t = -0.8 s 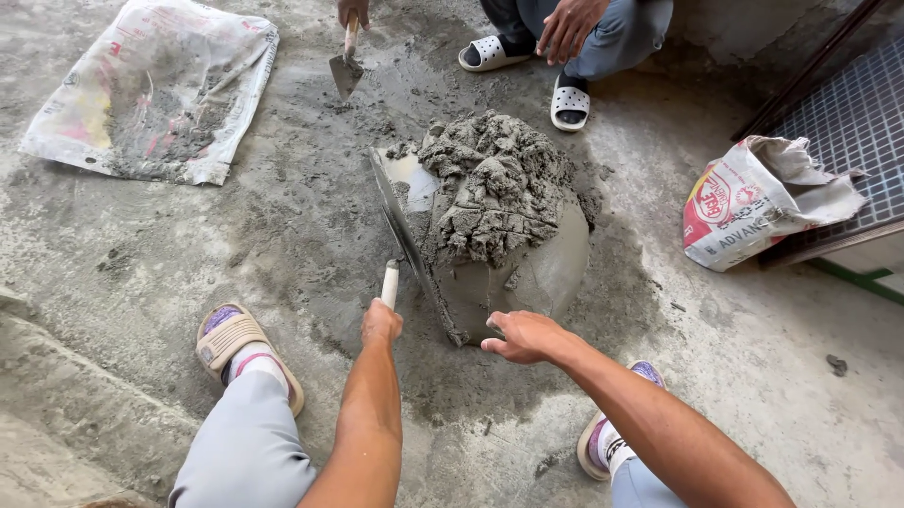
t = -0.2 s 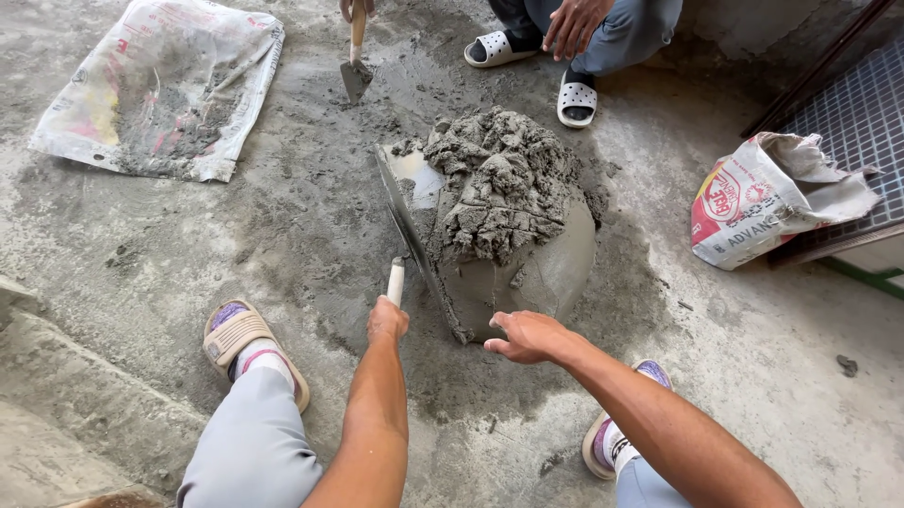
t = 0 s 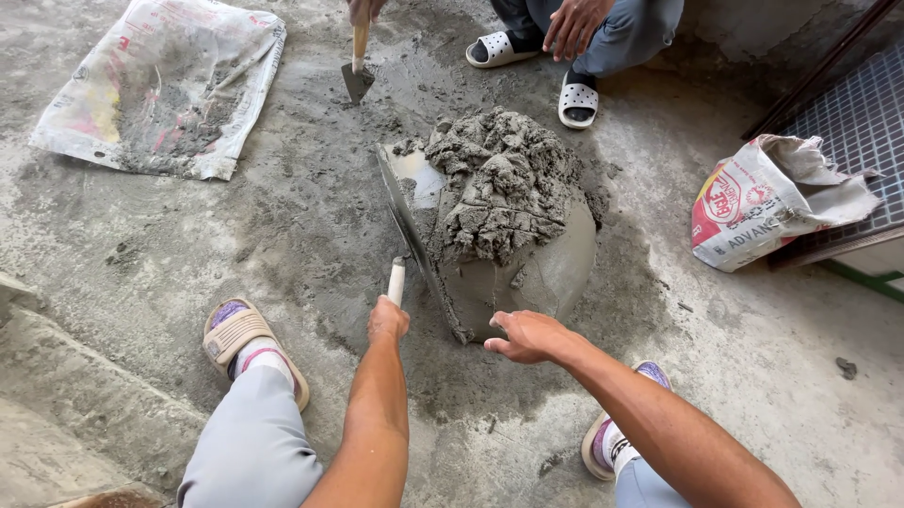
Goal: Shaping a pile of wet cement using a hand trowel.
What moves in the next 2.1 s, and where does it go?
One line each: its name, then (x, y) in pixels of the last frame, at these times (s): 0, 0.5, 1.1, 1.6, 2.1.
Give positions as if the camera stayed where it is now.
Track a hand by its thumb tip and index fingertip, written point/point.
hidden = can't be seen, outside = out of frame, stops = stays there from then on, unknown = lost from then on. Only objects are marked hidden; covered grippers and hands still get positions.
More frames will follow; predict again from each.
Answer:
right hand: (491, 344)/(497, 328) (494, 354)/(514, 355) (492, 350)/(502, 342) (491, 348)/(500, 339) (491, 347)/(499, 336)

